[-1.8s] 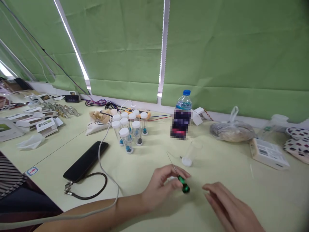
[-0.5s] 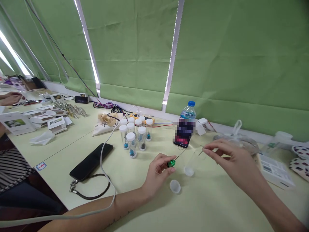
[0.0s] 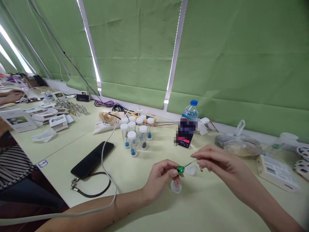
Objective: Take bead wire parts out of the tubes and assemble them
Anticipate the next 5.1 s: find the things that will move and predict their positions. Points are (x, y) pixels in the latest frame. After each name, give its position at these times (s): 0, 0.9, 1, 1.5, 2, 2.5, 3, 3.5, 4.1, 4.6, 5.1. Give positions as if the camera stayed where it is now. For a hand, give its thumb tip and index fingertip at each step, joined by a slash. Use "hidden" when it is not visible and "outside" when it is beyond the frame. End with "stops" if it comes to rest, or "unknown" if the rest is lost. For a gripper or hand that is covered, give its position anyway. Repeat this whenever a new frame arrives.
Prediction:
green-handled wire tool: (181, 170) (206, 150) (204, 152) (192, 161) (181, 167) (168, 161) (167, 162) (175, 177) (181, 181) (187, 186) (187, 184)
clear plastic tube: (193, 166) (193, 166) (193, 166) (192, 161) (186, 166) (170, 157) (174, 159) (183, 174) (194, 185) (192, 187) (194, 180)
white tube cap: (176, 187) (176, 187) (176, 187) (176, 187) (176, 187) (176, 187) (191, 169) (194, 172) (197, 169) (199, 170) (201, 172)
small metal hex key: (200, 158) (192, 169) (192, 169) hidden hidden hidden hidden hidden hidden hidden hidden
left hand: (179, 170)/(181, 172) (177, 163)/(177, 168) (179, 165)/(179, 165) (197, 168)/(196, 152) (193, 174)/(195, 155) (176, 151)/(177, 144) (182, 165)/(182, 151) (195, 184)/(196, 174) (196, 184)/(197, 176) (201, 195)/(201, 177) (203, 196)/(194, 186)
right hand: (199, 160)/(192, 158) (228, 141)/(225, 142) (223, 142)/(220, 143) (211, 152)/(202, 151) (205, 166)/(193, 166) (205, 165)/(192, 159) (191, 174)/(185, 165) (198, 176)/(185, 164) (200, 183)/(191, 152) (190, 208)/(200, 157) (199, 186)/(193, 152)

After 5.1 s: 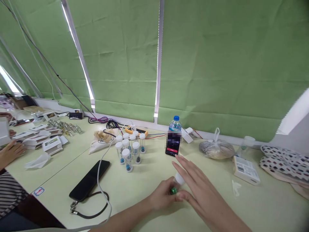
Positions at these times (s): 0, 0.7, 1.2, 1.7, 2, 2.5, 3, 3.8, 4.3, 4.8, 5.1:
green-handled wire tool: (173, 191) (172, 175) (175, 181) (180, 187) (180, 188) (181, 187) (180, 195) (165, 190) hidden hidden hidden
clear plastic tube: (176, 186) (178, 174) (178, 178) (181, 186) (181, 188) (182, 186) (182, 193) (168, 190) (175, 194) stops
white tube cap: (180, 179) (192, 174) (190, 170) (185, 178) (186, 179) (187, 177) (184, 182) (180, 179) (184, 191) (185, 193) (200, 177)
clear plastic tube: (142, 144) (142, 144) (142, 144) (143, 141) (143, 140) (154, 157) (173, 188) (162, 172) (171, 184) stops
clear plastic tube: (137, 153) (137, 153) (137, 153) (142, 162) (145, 167) (151, 177) (164, 184) (166, 169) (173, 174) stops
white tube cap: (142, 135) (142, 135) (142, 135) (142, 135) (143, 134) (154, 150) (175, 181) (165, 164) (176, 183) stops
white tube cap: (136, 145) (136, 145) (136, 145) (144, 150) (150, 153) (161, 160) (165, 176) (171, 166) (180, 173) stops
black-handled wire tool: (138, 159) (138, 159) (138, 159) (142, 167) (144, 172) (148, 181) hidden hidden hidden (157, 172) hidden
left hand: (184, 199)/(180, 192) (169, 170)/(170, 172) (176, 184)/(170, 181) (144, 144)/(140, 136) (150, 140)/(144, 134) (161, 157)/(159, 155) (178, 192)/(171, 169) (165, 175)/(164, 169) (182, 213)/(172, 170) (178, 203)/(174, 169) (177, 202)/(173, 168)
right hand: (178, 190)/(173, 164) (192, 175)/(190, 175) (184, 166)/(186, 174) (184, 180)/(178, 173) (185, 182)/(178, 174) (185, 178)/(179, 171) (181, 185)/(174, 176) (178, 175)/(179, 182) (178, 189)/(179, 187) (188, 198)/(179, 191) (201, 180)/(194, 177)

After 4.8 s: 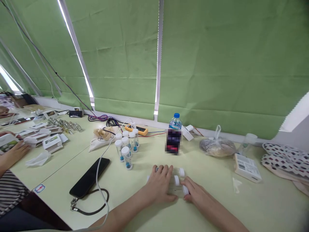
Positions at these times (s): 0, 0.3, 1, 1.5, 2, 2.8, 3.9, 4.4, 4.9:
green-handled wire tool: hidden hidden hidden hidden hidden hidden (174, 189) (177, 187) (182, 186)
clear plastic tube: (177, 191) (178, 191) (179, 199) (179, 198) (182, 199) (182, 199) (176, 187) (188, 180) (196, 173)
white tube cap: (185, 190) (200, 175) (204, 170) stops
clear plastic tube: (172, 182) (171, 181) (173, 187) (173, 186) (175, 186) (176, 187) (169, 174) (164, 173) (164, 174)
clear plastic tube: (175, 172) (174, 172) (167, 172) (169, 172) (169, 171) (167, 172) (162, 170) (152, 170) (152, 169)
white tube cap: (177, 180) (176, 180) (179, 186) (178, 185) (180, 186) (183, 186) (225, 166) stops
white tube cap: (182, 173) (180, 171) (189, 180) (230, 176) stops
left hand: (178, 201)/(174, 167) (177, 199)/(173, 166) (180, 207)/(179, 169) (179, 210)/(178, 168) (182, 209)/(179, 168) (185, 211)/(180, 169) (166, 173)/(169, 167) (161, 172)/(160, 168) (167, 181)/(166, 166)
right hand: (188, 196)/(179, 188) (202, 178)/(195, 174) (191, 181)/(185, 177) (189, 178)/(191, 185) (184, 177)/(187, 171) (187, 189)/(178, 172) (181, 198)/(173, 191) (190, 184)/(185, 174) (201, 173)/(202, 165)

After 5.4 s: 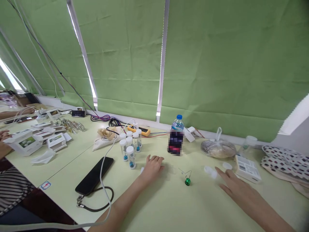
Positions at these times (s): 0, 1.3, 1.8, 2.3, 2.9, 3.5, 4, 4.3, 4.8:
clear plastic tube: (216, 177) (212, 166) stops
clear plastic tube: (164, 173) (183, 180) (188, 169) (203, 155) (176, 165) stops
clear plastic tube: (154, 168) hidden (154, 169) (152, 171) (183, 179) (183, 174) (185, 171) (186, 171) (182, 174)
black-handled wire tool: hidden hidden hidden (155, 177) (183, 178) (186, 173) (191, 171) (191, 170) (185, 173)
left hand: (161, 166)/(164, 161) (156, 192)/(157, 178) (157, 173)/(156, 169) (148, 156)/(153, 160) (151, 172)/(148, 162) (172, 185)/(172, 179) (161, 181)/(172, 174) (168, 184)/(170, 184) (167, 176)/(167, 173)
right hand: (223, 181)/(216, 171) (189, 184)/(185, 176) (197, 167)/(196, 159) (211, 166)/(213, 156) (184, 181)/(184, 174) (190, 172)/(188, 166) (195, 164)/(192, 169) (195, 163)/(192, 169) (190, 171)/(189, 170)

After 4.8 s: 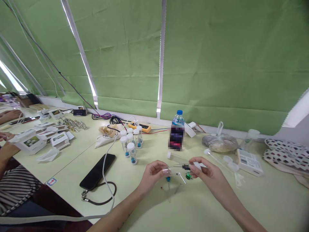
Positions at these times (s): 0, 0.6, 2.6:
clear plastic tube: (183, 168) (202, 153) (234, 172)
black-handled wire tool: (186, 167) (169, 166) (180, 187)
left hand: (168, 170)/(169, 168) (161, 166)/(163, 169) (135, 157)/(133, 151)
right hand: (191, 165)/(190, 165) (208, 154)/(209, 150) (233, 165)/(229, 164)

